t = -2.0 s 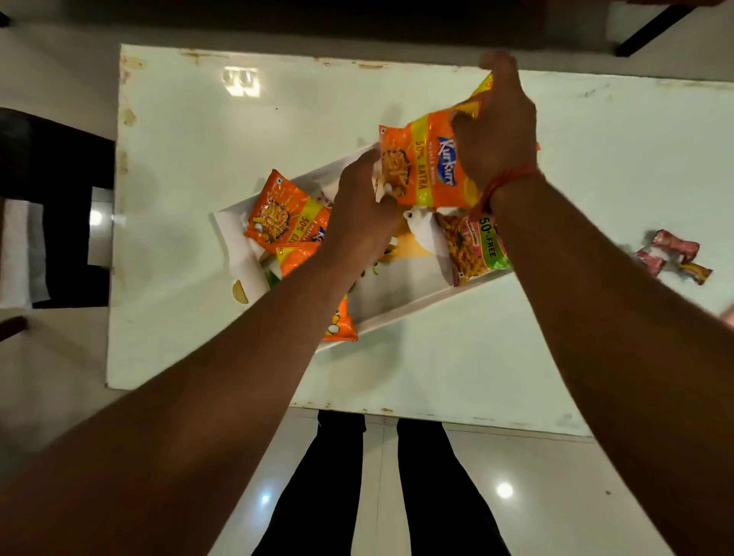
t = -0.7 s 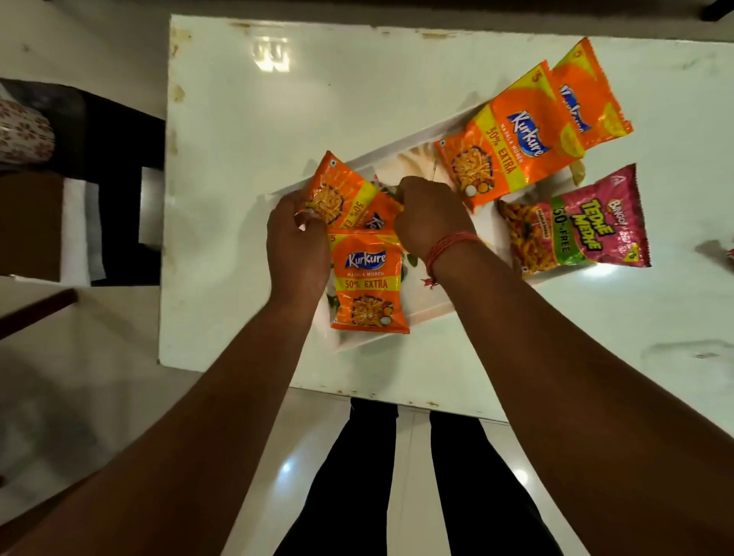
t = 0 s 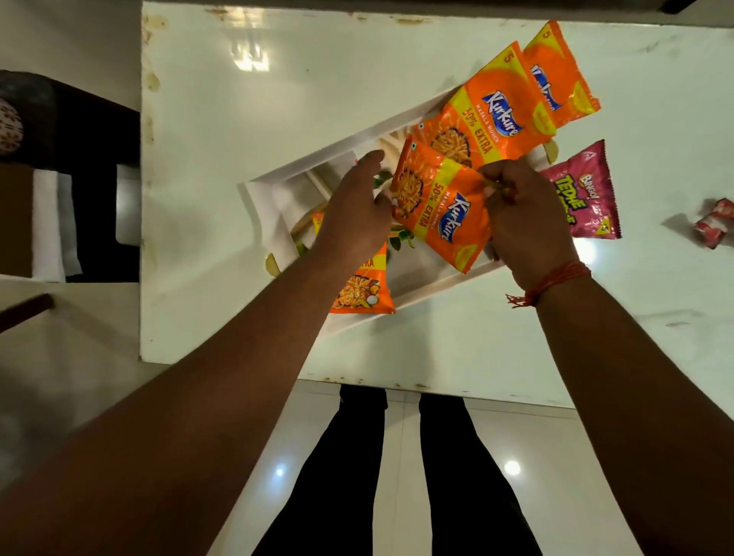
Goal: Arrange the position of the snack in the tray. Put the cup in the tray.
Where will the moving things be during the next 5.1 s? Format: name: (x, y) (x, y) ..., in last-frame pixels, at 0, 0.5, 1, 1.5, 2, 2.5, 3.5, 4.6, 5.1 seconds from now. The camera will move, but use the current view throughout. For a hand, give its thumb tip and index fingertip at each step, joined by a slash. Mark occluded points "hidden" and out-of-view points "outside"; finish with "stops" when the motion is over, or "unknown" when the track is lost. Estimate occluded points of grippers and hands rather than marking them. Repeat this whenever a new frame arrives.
orange Kurkure snack packet: (443, 206) (501, 210) (509, 212) (508, 217) (511, 227) stops
orange Kurkure snack packet: (362, 281) (362, 281) (362, 281) (362, 281) (358, 262) (413, 209) (454, 189) stops
left hand: (381, 194)/(380, 156) (475, 248)/(470, 241) (465, 255)/(471, 231) (434, 245)/(449, 226) (335, 276)/(338, 254) (378, 245)/(368, 212) (445, 225)/(445, 199) (251, 257)/(210, 199) (13, 192)/outside
right hand: (490, 184)/(476, 170) (553, 171)/(570, 133) (580, 171)/(582, 139) (579, 180)/(571, 149) (373, 220)/(384, 207) (443, 194)/(454, 187) (507, 153)/(517, 135) (280, 245)/(305, 177) (63, 197)/(91, 117)

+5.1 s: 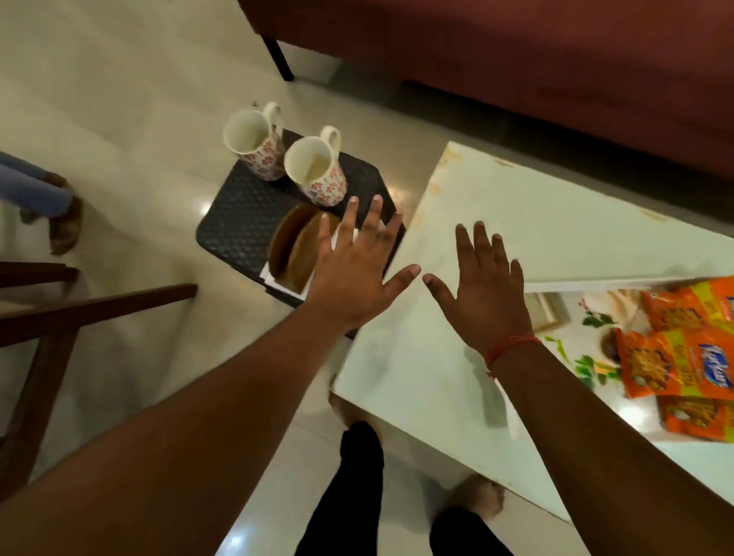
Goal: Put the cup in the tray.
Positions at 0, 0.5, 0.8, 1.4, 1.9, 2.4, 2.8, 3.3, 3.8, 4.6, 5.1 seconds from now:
white floral mug: (256, 142) (256, 142) (267, 139) (356, 132) (549, 255) (596, 312) (621, 314) (630, 309) (630, 307) (609, 314) (609, 314)
white floral mug: (315, 170) (315, 170) (323, 176) (405, 196) (552, 322) (578, 380) (592, 394) (595, 389) (604, 386) (617, 394) (617, 394)
left hand: (415, 263)/(396, 208) (272, 149)/(271, 107) (272, 164)/(279, 125) (362, 163)/(377, 117) (547, 292)/(576, 253) (578, 340)/(620, 319) (597, 344)/(645, 329) (601, 338)/(651, 327) (606, 339)/(656, 325) (648, 354)/(686, 314) (553, 353)/(539, 294)
right hand: (429, 272)/(464, 227) (285, 171)/(303, 118) (298, 189)/(303, 140) (372, 200)/(404, 152) (543, 343)/(585, 297) (582, 412)/(623, 358) (594, 419)/(649, 370) (592, 415)/(645, 368) (596, 405)/(657, 365) (616, 414)/(684, 376) (563, 379)/(612, 339)

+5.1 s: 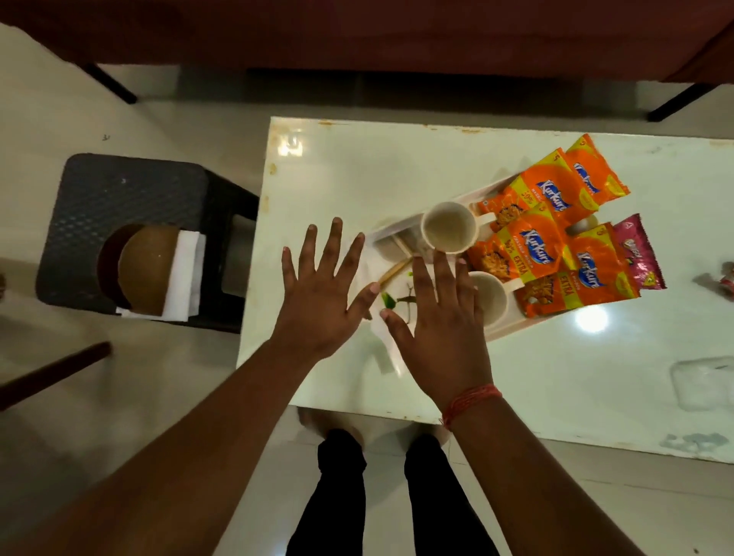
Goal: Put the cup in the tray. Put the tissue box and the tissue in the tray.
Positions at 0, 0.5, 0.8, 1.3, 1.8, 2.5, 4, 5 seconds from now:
brown wooden tissue holder: (139, 267) (139, 267) (139, 267) (143, 261) (309, 298) (406, 284) (410, 296) (410, 296)
stack of white tissues: (180, 276) (180, 276) (180, 276) (180, 276) (180, 276) (180, 276) (154, 266) (195, 297)
left hand: (375, 284)/(358, 235) (180, 270)/(152, 227) (53, 247)/(73, 235) (48, 252)/(115, 241) (243, 286)/(279, 277) (369, 276)/(406, 272) (158, 285)/(164, 277) (143, 301)/(147, 294)
right hand: (388, 305)/(422, 253) (211, 304)/(246, 257) (108, 269)/(145, 245) (98, 256)/(124, 236) (295, 331)/(298, 282) (393, 315)/(404, 279) (214, 314)/(228, 275) (170, 297)/(172, 277)

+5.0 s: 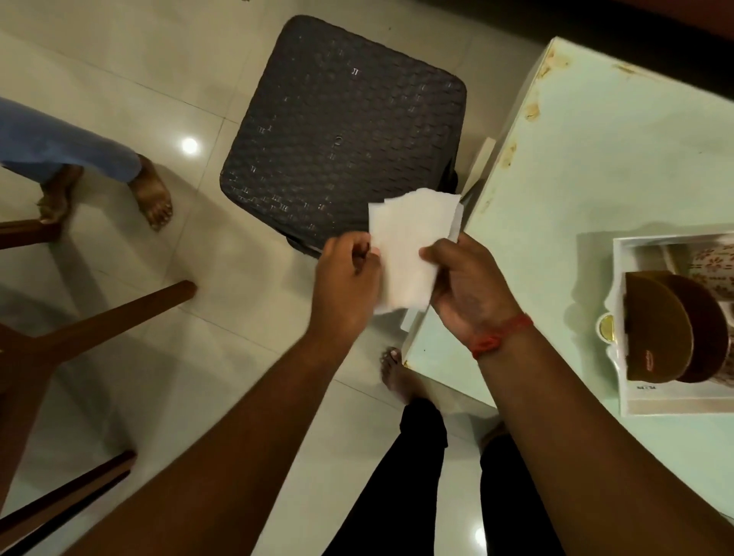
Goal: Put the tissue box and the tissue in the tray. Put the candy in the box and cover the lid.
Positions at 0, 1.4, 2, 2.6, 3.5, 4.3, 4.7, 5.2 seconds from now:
white floral mug: (711, 269) (711, 269) (711, 269) (711, 269) (711, 269) (711, 269) outside outside
brown wooden tissue holder: (673, 327) (673, 327) (673, 327) (673, 327) (673, 327) (673, 327) (678, 332) outside
stack of white tissues: (411, 250) (676, 355) (673, 362) (684, 355) (695, 345) (695, 345) (698, 344) outside
white printed serving tray: (677, 324) (677, 324) (677, 324) (677, 324) (677, 324) (714, 304) (729, 309) outside
left hand: (375, 243)/(374, 235) (701, 375)/(714, 371) (709, 356)/(697, 341) (710, 295)/(696, 267) (733, 353)/(653, 297) (664, 291)/(624, 300) (648, 277)/(639, 304) outside/(693, 257)
right hand: (421, 252)/(417, 225) (704, 431)/(718, 368) (728, 412)/(686, 405) (701, 390)/(701, 394) outside outside outside outside

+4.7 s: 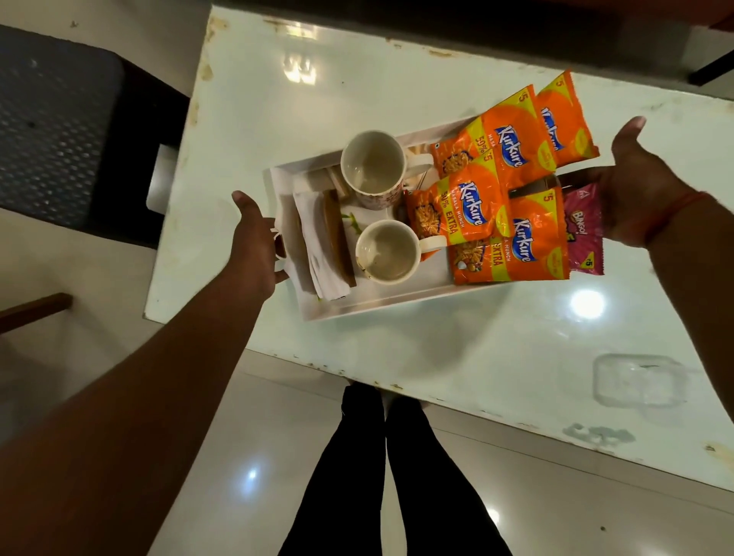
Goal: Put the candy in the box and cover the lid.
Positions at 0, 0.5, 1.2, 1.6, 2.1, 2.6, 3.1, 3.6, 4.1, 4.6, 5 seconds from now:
orange Kurkure snack packet: (497, 146) (558, 183) (571, 185) stops
orange Kurkure snack packet: (513, 242) (537, 280) stops
orange Kurkure snack packet: (459, 206) (502, 225) (512, 222) stops
white floral mug: (374, 167) (438, 155) (451, 149) stops
white floral mug: (388, 251) (419, 240) (438, 236) stops
brown wooden tissue holder: (330, 241) (366, 210) (390, 181) stops
stack of white tissues: (320, 245) (356, 208) (373, 185) stops
white printed serving tray: (411, 218) (455, 217) (463, 212) stops
small red wrapped candy: (693, 285) (693, 285) (693, 285) (693, 285) (693, 285) (693, 285) (730, 307) outside outside stops
gold and brown wrapped candy: outside outside outside outside outside outside outside (722, 404) (727, 411) stops
red wrapped candy: (729, 274) (729, 274) (729, 274) (729, 274) (729, 274) (729, 274) (729, 274) (729, 274) (729, 274) outside outside
left hand: (240, 191)/(286, 221) (295, 126)/(330, 173) (318, 104)/(335, 153) (490, 190)/(464, 131) outside/(722, 246) (698, 305)/(708, 276) (690, 297)/(688, 275) (671, 399)/(664, 375) outside/(714, 297) outside/(714, 291) outside/(705, 313)
right hand: (634, 116)/(550, 174) (703, 191)/(596, 232) (705, 200)/(610, 231) (627, 242)/(700, 215) outside outside outside (718, 406)/(728, 394) outside outside (731, 402)/outside

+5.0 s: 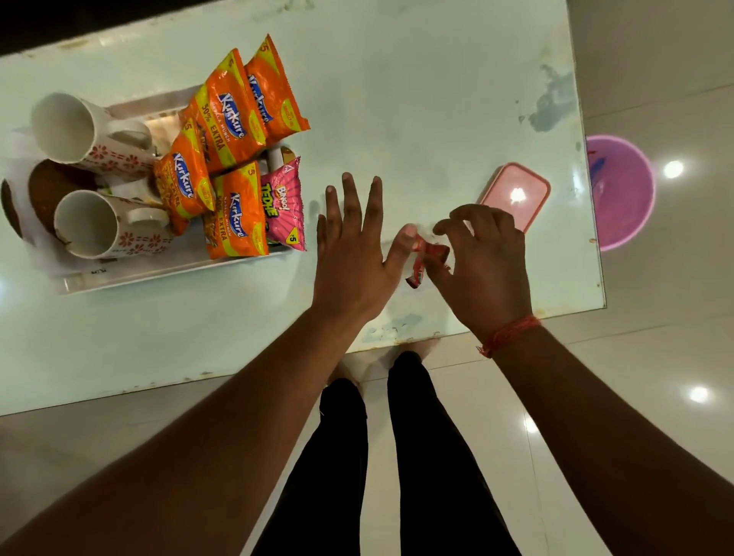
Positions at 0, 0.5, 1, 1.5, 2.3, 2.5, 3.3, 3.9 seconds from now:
red wrapped candy: (429, 249) (414, 252) (414, 252) hidden hidden hidden hidden hidden
pink plastic lid: (515, 197) (494, 197) (412, 245) (419, 265) (414, 264) (414, 263) (376, 168) (364, 138)
clear plastic box: (419, 264) (419, 264) (419, 264) (419, 264) (413, 269) (414, 268) (376, 174) (366, 144)
left hand: (411, 227)/(374, 179) (404, 215)/(381, 177) (386, 223)/(393, 200) (377, 249)/(378, 250) (384, 255)/(381, 255) (386, 256)/(382, 251) (383, 202)/(369, 178) (371, 163)/(353, 147)
right hand: (431, 249)/(444, 231) (472, 235)/(511, 169) (406, 246)/(403, 209) (459, 237)/(453, 229) (453, 245)/(439, 217) (453, 243)/(438, 216) (403, 194)/(403, 160) (395, 167)/(392, 123)

